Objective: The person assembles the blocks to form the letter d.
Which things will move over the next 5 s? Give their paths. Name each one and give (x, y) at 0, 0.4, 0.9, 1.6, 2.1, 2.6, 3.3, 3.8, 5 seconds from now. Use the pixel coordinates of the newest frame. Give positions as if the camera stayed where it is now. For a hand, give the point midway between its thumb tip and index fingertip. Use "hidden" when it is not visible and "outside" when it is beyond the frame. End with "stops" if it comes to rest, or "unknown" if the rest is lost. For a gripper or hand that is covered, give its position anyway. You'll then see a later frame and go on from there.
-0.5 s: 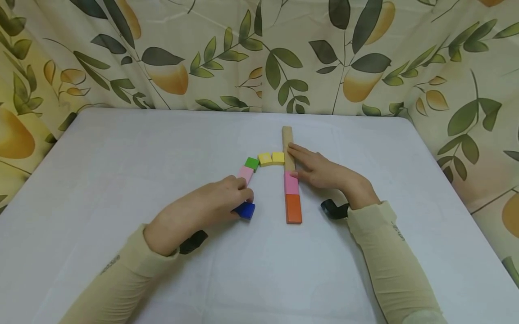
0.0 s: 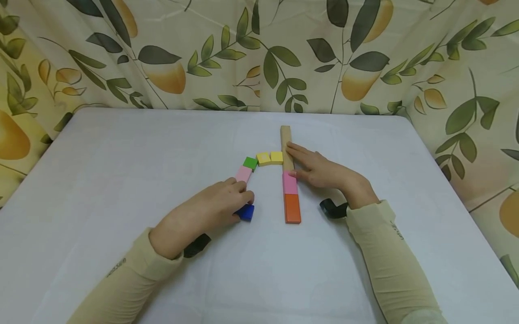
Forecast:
short plain wooden block: hidden hidden hidden hidden hidden (195, 214) (200, 210) (201, 205) (213, 189)
left hand: (253, 212) (254, 212) (255, 211) (253, 211) (237, 191) (221, 188) (216, 203) (213, 201) (220, 189)

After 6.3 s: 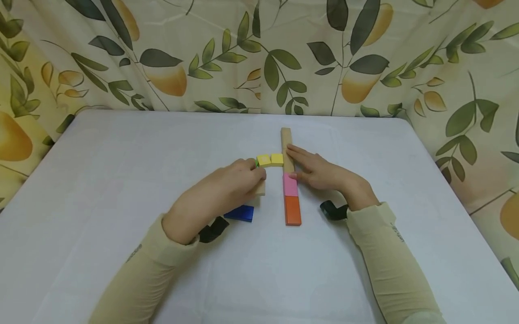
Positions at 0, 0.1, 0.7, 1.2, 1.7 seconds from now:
short plain wooden block: (259, 189) (264, 188) (276, 209) (278, 217) (273, 218)
left hand: (270, 187) (273, 187) (285, 208) (287, 215) (278, 212)

